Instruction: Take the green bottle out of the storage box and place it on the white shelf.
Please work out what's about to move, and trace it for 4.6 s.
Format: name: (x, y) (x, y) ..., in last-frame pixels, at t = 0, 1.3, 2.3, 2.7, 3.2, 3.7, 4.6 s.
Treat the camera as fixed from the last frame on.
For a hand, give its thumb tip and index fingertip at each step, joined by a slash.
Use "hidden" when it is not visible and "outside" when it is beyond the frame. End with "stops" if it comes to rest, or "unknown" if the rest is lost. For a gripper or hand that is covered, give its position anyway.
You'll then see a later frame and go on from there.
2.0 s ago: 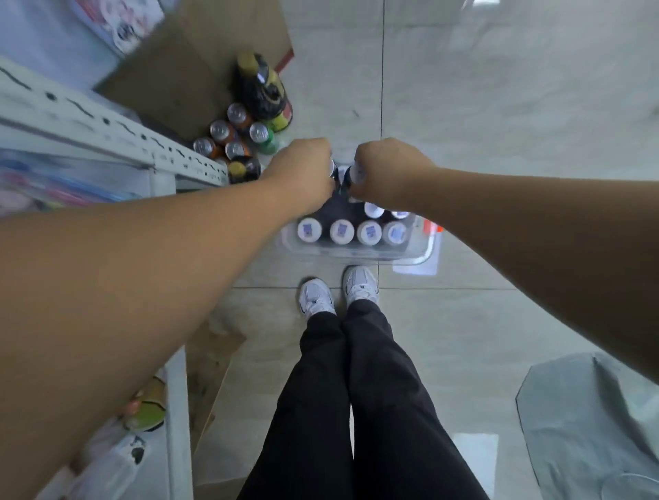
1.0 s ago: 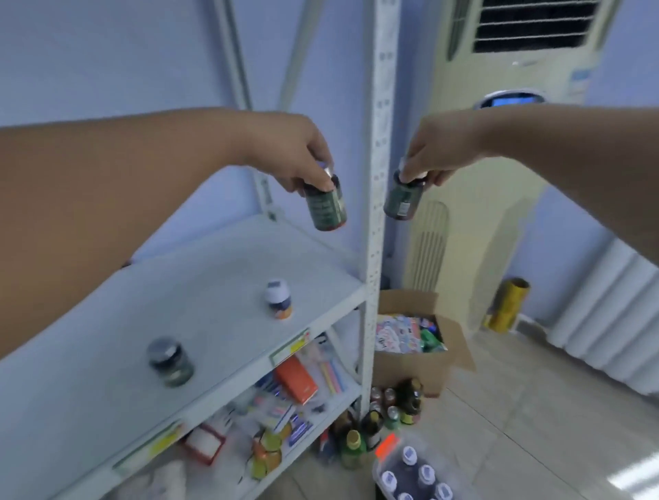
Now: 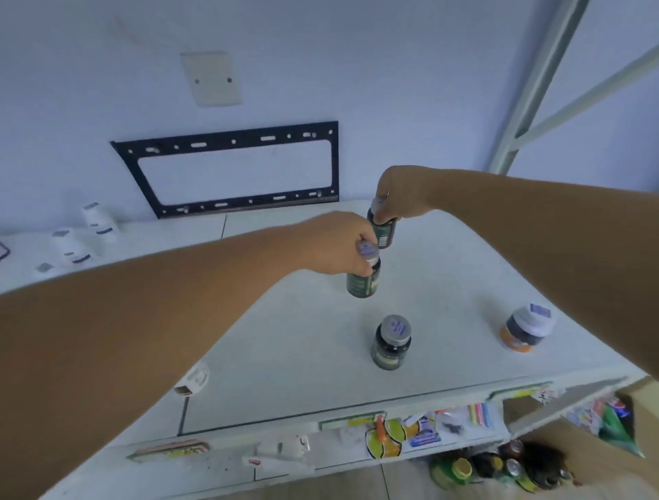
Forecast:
green bottle with silver cap: (362, 273) hidden hidden hidden hidden hidden (372, 283)
green bottle with silver cap: (381, 227) hidden hidden hidden hidden hidden (368, 243)
green bottle with silver cap: outside outside outside outside outside outside (409, 182)
green bottle with silver cap: outside outside outside outside outside outside (508, 202)
left hand: (367, 270)/(371, 252) outside outside outside outside outside (430, 162)/(415, 164)
right hand: (383, 218)/(400, 220) outside outside outside outside outside (518, 178)/(541, 188)

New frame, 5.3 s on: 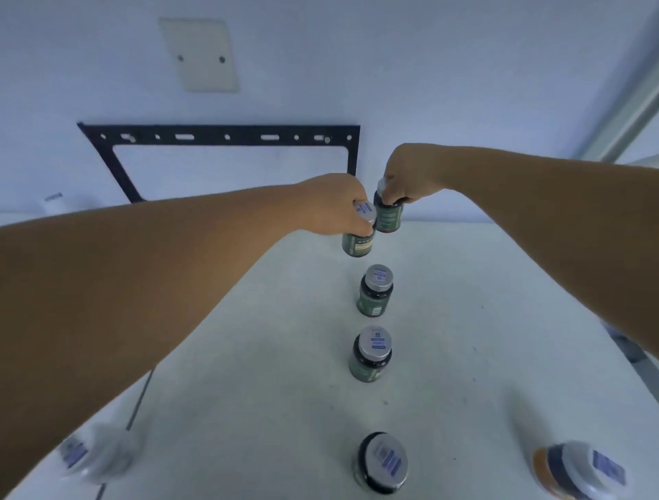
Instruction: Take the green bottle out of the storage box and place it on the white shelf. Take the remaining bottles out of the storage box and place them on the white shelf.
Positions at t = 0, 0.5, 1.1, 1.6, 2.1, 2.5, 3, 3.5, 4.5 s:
green bottle with silver cap: (359, 232) (363, 257) hidden hidden hidden hidden hidden hidden hidden
green bottle with silver cap: (387, 211) (376, 226) stops
left hand: (369, 228)/(352, 224) (373, 254)/(368, 223) outside outside outside outside outside outside unknown
right hand: (384, 201)/(393, 195) (388, 225)/(397, 199) outside outside outside outside outside unknown

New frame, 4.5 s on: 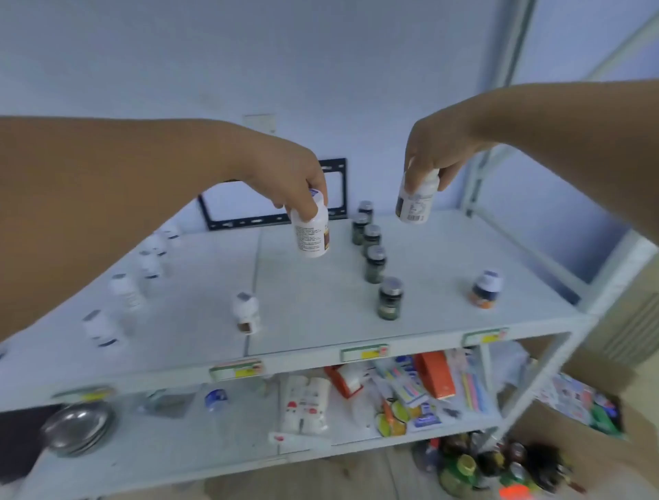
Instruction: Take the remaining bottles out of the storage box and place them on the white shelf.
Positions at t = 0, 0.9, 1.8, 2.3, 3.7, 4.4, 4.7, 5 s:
white bottle with brown label: (311, 226) (245, 276) hidden hidden hidden hidden hidden (248, 279)
white bottle with brown label: (416, 197) (260, 251) hidden hidden hidden hidden hidden (262, 255)
white bottle with brown label: outside outside outside outside outside outside outside (398, 203)
white bottle with brown label: outside outside outside outside outside outside outside (504, 204)
left hand: (312, 217)/(322, 214) (240, 270)/(246, 266) (410, 282)/(431, 278) (628, 493)/(632, 491) outside outside outside (408, 198)/(415, 190)
right hand: (407, 187)/(414, 187) (251, 251)/(261, 248) (447, 275)/(473, 279) outside outside outside outside (496, 191)/(501, 189)

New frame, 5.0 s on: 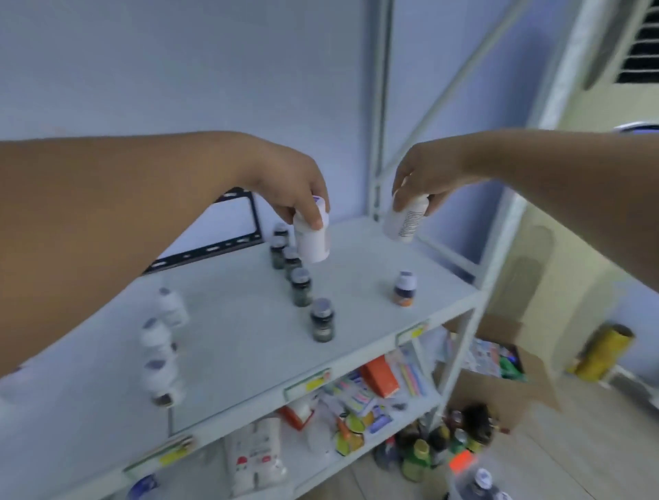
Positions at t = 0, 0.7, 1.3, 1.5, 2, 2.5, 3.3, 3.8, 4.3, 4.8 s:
white bottle with brown label: (312, 231) (107, 256) (166, 287) stops
white bottle with brown label: (406, 216) (165, 236) (175, 266) stops
white bottle with blue and orange label: outside outside outside outside outside outside outside outside outside (542, 461)
white bottle with blue and orange label: outside outside outside outside outside outside outside outside outside (565, 498)
left hand: (320, 223)/(325, 214) (106, 248)/(111, 239) (167, 281)/(166, 271) (157, 270)/(156, 264) (241, 249)/(252, 236) (470, 345)/(474, 326) (516, 469)/(518, 465) outside/(511, 499) outside (542, 470)/(538, 459)
right hand: (397, 205)/(400, 202) (150, 232)/(161, 224) (168, 263)/(173, 258) (161, 254)/(171, 239) (267, 233)/(291, 225) (560, 382)/(596, 388) outside outside outside outside

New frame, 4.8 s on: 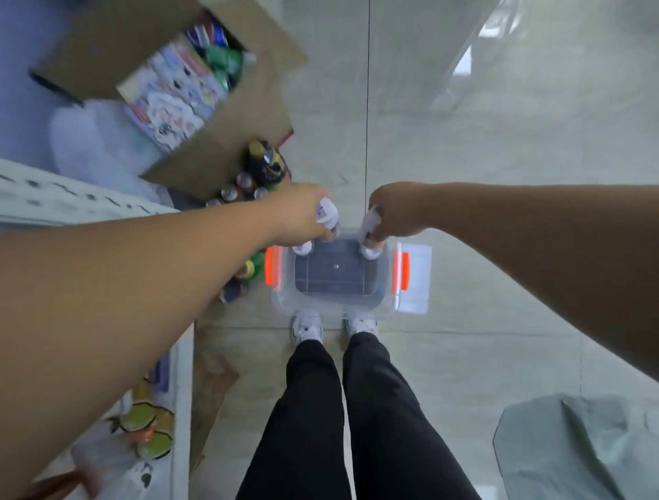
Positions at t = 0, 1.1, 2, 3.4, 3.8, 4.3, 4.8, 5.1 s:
white bottle with blue and orange label: (303, 247) (303, 247) (303, 247) (303, 247) (303, 247) (311, 252) (320, 256) (324, 245)

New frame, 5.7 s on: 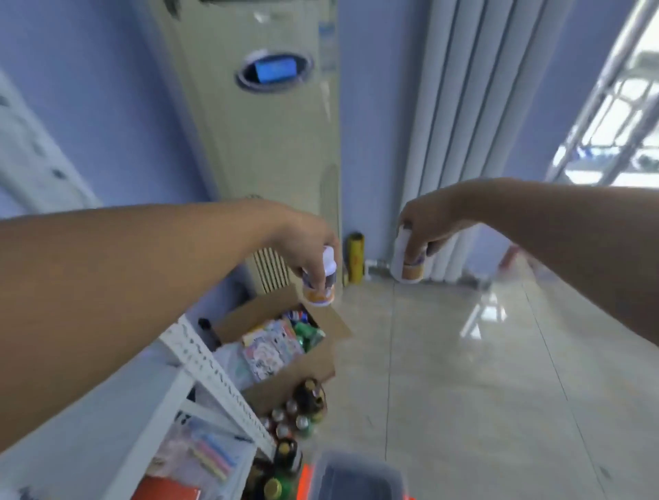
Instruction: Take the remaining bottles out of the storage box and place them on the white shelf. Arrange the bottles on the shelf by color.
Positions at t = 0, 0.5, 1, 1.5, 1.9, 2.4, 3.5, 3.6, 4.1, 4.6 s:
white bottle with blue and orange label: (320, 278) outside outside outside outside outside hidden hidden hidden hidden
white bottle with blue and orange label: (408, 258) (150, 220) outside outside outside outside hidden hidden hidden hidden
left hand: (318, 286)/(310, 265) outside outside outside outside outside unknown
right hand: (409, 260)/(404, 240) (142, 219)/(152, 211) outside outside outside outside unknown

